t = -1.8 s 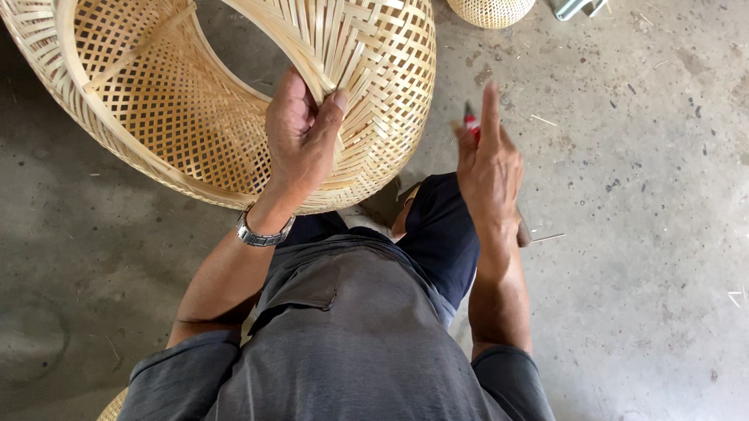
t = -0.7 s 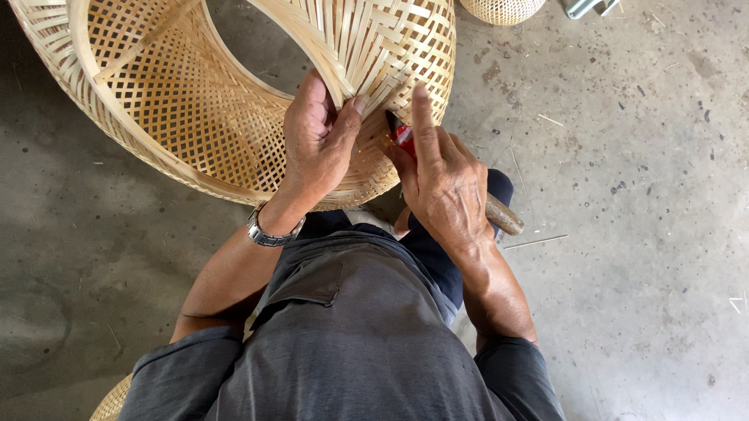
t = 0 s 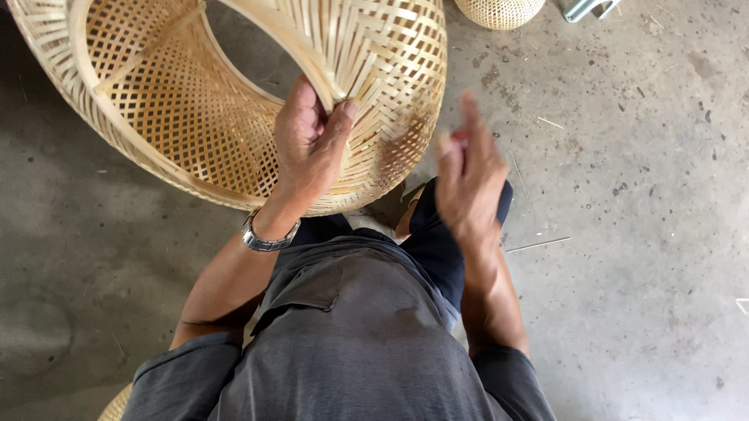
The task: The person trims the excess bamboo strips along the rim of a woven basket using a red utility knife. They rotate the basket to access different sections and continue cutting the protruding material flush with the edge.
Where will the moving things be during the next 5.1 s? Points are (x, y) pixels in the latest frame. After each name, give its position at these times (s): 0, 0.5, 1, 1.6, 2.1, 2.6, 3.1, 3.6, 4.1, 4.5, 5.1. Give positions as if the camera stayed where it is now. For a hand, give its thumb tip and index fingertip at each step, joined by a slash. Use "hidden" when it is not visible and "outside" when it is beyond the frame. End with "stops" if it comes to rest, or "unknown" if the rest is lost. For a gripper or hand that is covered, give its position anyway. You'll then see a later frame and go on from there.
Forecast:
large woven bamboo basket: (240, 70) (316, 65) (334, 60) (282, 44) (252, 27) (265, 3) (255, 0) outside (283, 5) (264, 31) (278, 41)
knife with red wrapping: (462, 146) (484, 153) (460, 174) (435, 172) (418, 191) (401, 192) (418, 186) (443, 198) (500, 177) (476, 155) (430, 147)
left hand: (349, 101)/(347, 85) (289, 0)/outside outside (376, 73)/(385, 47) (406, 111)/(410, 85) (418, 106)/(418, 94) (407, 80)/(406, 76) (402, 64)/(402, 65) (423, 84)/(427, 64) (391, 105)/(393, 83) (387, 110)/(394, 95)
right hand: (446, 141)/(463, 109) (454, 148)/(478, 91) (422, 165)/(453, 115) (428, 152)/(416, 157) (432, 161)/(415, 155) (421, 157)/(407, 155) (434, 148)/(417, 158) (454, 163)/(439, 166) (529, 153)/(513, 132) (464, 151)/(483, 121) (418, 147)/(426, 109)

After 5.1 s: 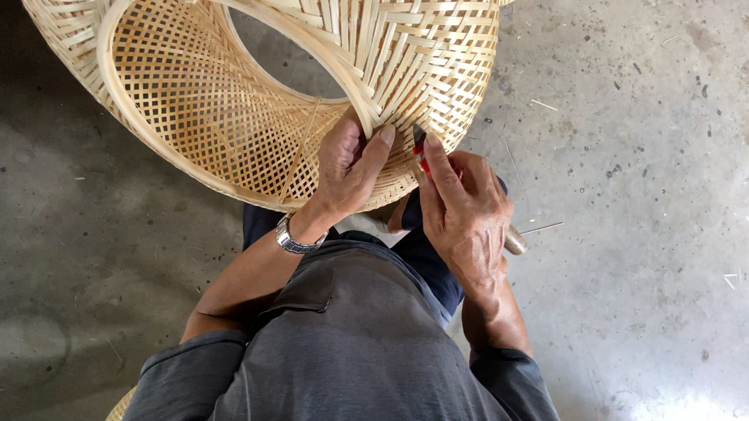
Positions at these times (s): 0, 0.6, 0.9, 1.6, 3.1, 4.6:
large woven bamboo basket: (269, 64) (264, 65) (265, 65) (267, 61) (320, 61) (361, 108)
knife with red wrapping: (433, 173) (453, 158) (452, 164) (444, 171) (503, 162) (461, 201)
left hand: (387, 131)/(393, 116) (388, 135)/(395, 118) (391, 135)/(400, 124) (389, 130)/(398, 114) (325, 78)/(322, 43) (332, 27)/(353, 19)
right hand: (419, 172)/(429, 135) (425, 159)/(430, 122) (423, 165)/(423, 130) (416, 175)/(415, 138) (458, 169)/(500, 107) (444, 186)/(466, 161)

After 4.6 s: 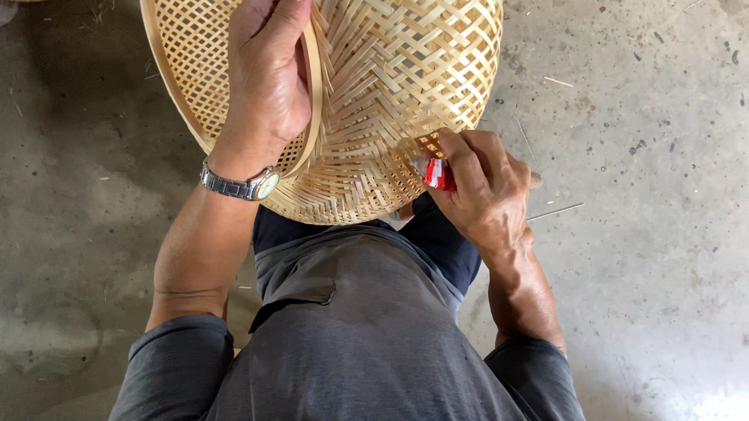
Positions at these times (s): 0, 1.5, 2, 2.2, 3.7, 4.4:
knife with red wrapping: (445, 175) (424, 195) (481, 194) (471, 199) (437, 181) (449, 187)
left hand: outside (300, 7)/(321, 34) outside/(291, 11) outside outside outside
right hand: (428, 162)/(446, 133) (409, 159)/(427, 149) (454, 164)/(473, 149) (453, 172)/(464, 158) (424, 155)/(441, 142) (421, 161)/(445, 140)

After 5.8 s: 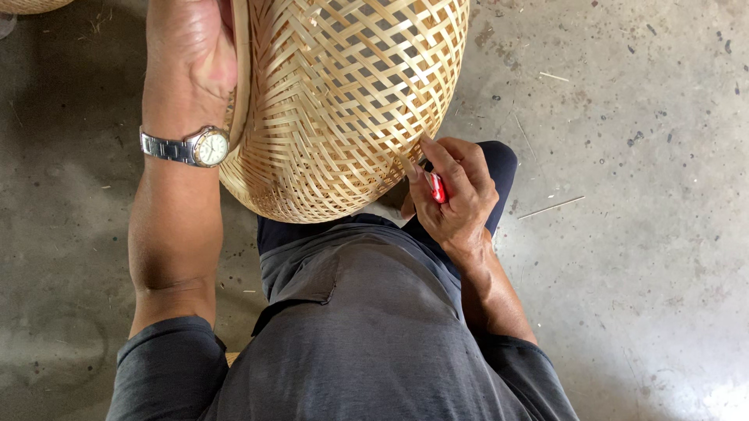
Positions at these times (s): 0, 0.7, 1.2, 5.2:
knife with red wrapping: (438, 188) (418, 207) (413, 188) (470, 179)
right hand: (410, 163)/(426, 140) (386, 186)/(401, 165) (373, 176)/(396, 146) (436, 142)/(437, 126)

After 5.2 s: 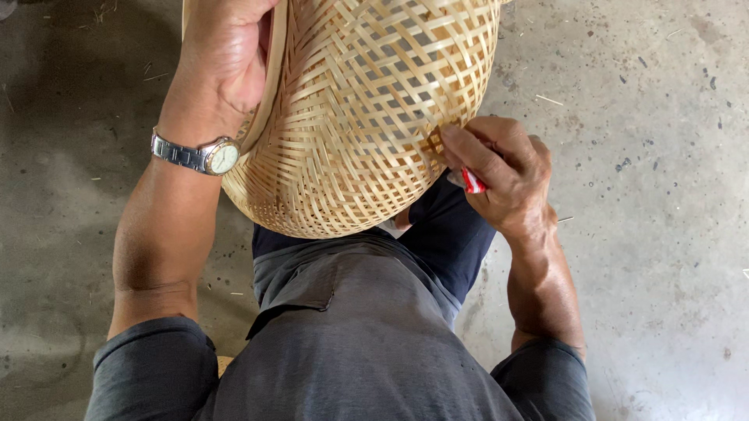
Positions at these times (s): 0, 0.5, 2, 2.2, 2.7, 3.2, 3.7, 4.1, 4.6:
large woven bamboo basket: hidden (345, 100) (349, 95) (342, 89) (334, 28) outside (295, 34) (313, 51) (319, 53)
knife with red wrapping: (474, 181) (467, 201) (472, 177) (520, 149) (477, 148) (463, 137) (451, 157) (455, 169) (479, 172)
right hand: (442, 145)/(445, 129) (437, 183)/(429, 156) (444, 177)/(446, 132) (470, 145)/(493, 105) (435, 136)/(464, 105) (440, 123)/(476, 78) (417, 165)/(470, 91) (418, 166)/(474, 109) (443, 159)/(492, 111)

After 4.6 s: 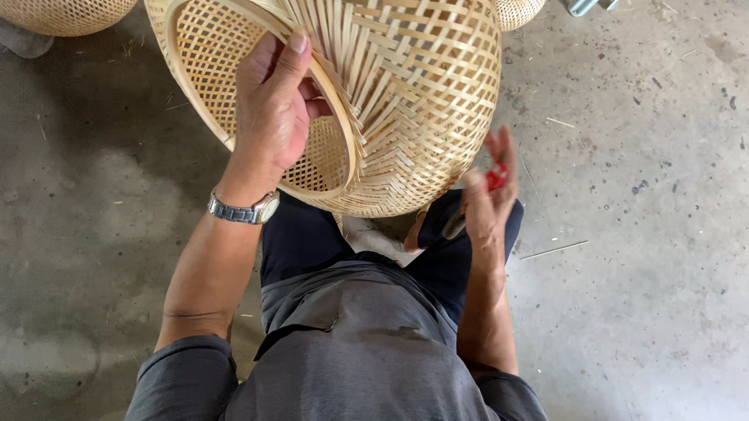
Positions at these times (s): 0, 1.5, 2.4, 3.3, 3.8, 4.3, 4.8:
large woven bamboo basket: (334, 76) (248, 65) (244, 59) (253, 61) (256, 64) (264, 59) (325, 56)
knife with red wrapping: (489, 185) (399, 128) (400, 132) (400, 122) (409, 115) (517, 103) (518, 117)
left hand: (294, 38)/(317, 44) (342, 98)/(295, 69) (332, 91)/(290, 63) (318, 93)/(265, 58) (324, 93)/(273, 54) (328, 102)/(290, 65) outside
right hand: (453, 173)/(502, 125) (385, 129)/(403, 79) (381, 129)/(421, 72) (367, 112)/(382, 70) (370, 109)/(390, 74) (447, 99)/(479, 46) (471, 119)/(519, 63)

